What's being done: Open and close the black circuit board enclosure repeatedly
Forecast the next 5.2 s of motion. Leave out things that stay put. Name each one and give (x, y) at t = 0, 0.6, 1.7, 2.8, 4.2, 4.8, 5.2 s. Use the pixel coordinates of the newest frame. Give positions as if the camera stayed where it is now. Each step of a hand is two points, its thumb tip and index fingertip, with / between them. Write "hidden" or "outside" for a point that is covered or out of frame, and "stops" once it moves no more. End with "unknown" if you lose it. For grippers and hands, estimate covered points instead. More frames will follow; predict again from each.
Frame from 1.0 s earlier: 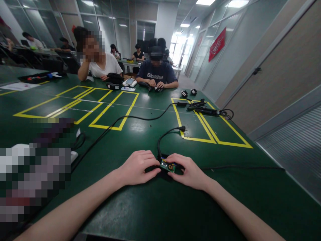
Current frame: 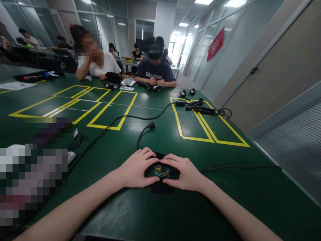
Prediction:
black circuit board enclosure with power cord: (162, 173) (160, 166) (160, 172) (159, 164) (159, 162) stops
left hand: (159, 179)/(160, 165) (154, 163)/(157, 160) (147, 170)/(147, 171) (146, 164)/(147, 164) (151, 157)/(147, 162) (151, 153)/(151, 153) (151, 153)/(150, 154)
right hand: (164, 179)/(157, 163) (164, 169)/(159, 158) (172, 167)/(173, 174) (172, 165)/(170, 167) (170, 160)/(168, 165) (166, 157)/(165, 150) (167, 157)/(165, 150)

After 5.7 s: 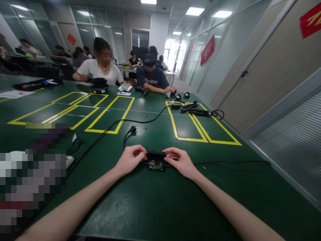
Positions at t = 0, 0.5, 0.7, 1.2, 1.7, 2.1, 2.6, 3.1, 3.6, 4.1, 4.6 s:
black circuit board enclosure with power cord: (155, 163) (156, 164) (157, 164) (156, 162) (157, 165) (156, 165) (157, 163) (159, 162) (160, 166) (159, 172) (196, 134)
left hand: (145, 154)/(147, 156) (145, 144)/(147, 155) (152, 162)/(151, 159) (151, 169)/(152, 161) (155, 170)/(152, 165) (156, 170)/(156, 165) (157, 165)/(151, 164) (156, 165)/(155, 161) (157, 171)/(155, 165) (158, 180)/(159, 169) (155, 166)/(161, 162)
right hand: (163, 159)/(161, 154) (167, 161)/(162, 159) (166, 163)/(162, 162) (161, 167)/(156, 160) (158, 171)/(155, 164) (157, 170)/(156, 164) (161, 168)/(156, 160) (160, 166)/(157, 159) (161, 164)/(162, 162) (157, 180)/(160, 174) (200, 132)/(202, 138)

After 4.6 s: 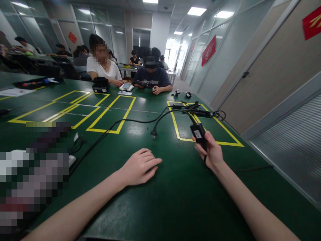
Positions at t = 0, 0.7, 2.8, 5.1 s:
black circuit board enclosure with power cord: (199, 135) (219, 138) (225, 141) hidden
left hand: (157, 166)/(163, 163) (158, 172)/(161, 171) (159, 174)/(160, 173) (158, 174)/(160, 174)
right hand: (203, 132)/(205, 139) (215, 138)/(219, 140) (220, 139)/(229, 138) unknown

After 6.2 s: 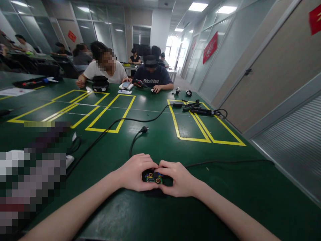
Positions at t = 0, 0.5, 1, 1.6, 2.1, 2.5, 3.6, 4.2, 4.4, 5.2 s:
black circuit board enclosure with power cord: (154, 179) (155, 173) (155, 170) (154, 169) (153, 167) (153, 165) (154, 173) (154, 165) stops
left hand: (158, 186)/(158, 173) (156, 183)/(160, 161) (156, 181)/(159, 160) (147, 168)/(147, 164) (142, 165)/(142, 166) (142, 164)/(142, 166) (140, 175)/(143, 173) (144, 166)/(144, 167) (145, 166)/(141, 169) (145, 165)/(141, 171)
right hand: (158, 185)/(155, 179) (161, 172)/(155, 164) (160, 169)/(157, 166) (161, 170)/(160, 170) (157, 177)/(156, 160) (157, 169)/(158, 161) (164, 170)/(165, 173) (165, 166)/(162, 167) (165, 170)/(164, 172) (167, 170)/(164, 172)

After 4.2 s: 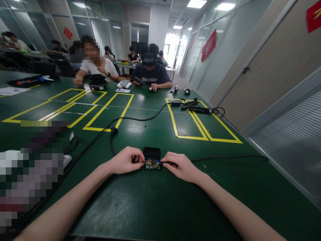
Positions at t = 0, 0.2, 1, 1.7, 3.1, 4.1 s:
left hand: (142, 165)/(142, 165) (143, 165)/(140, 167) (144, 164)/(139, 170) (146, 155)/(145, 157) (144, 158)/(142, 157) (148, 171)/(151, 162)
right hand: (163, 164)/(161, 165) (163, 167)/(163, 170) (165, 168)/(162, 170) (161, 155)/(161, 151) (160, 157)/(159, 151) (157, 169)/(156, 163)

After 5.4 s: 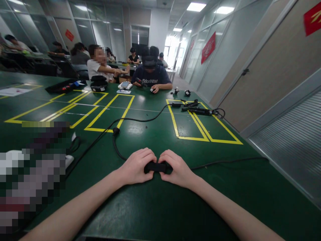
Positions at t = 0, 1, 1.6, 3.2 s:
left hand: (149, 171)/(154, 167) (156, 168)/(156, 163) (155, 170)/(156, 162) (153, 161)/(159, 151)

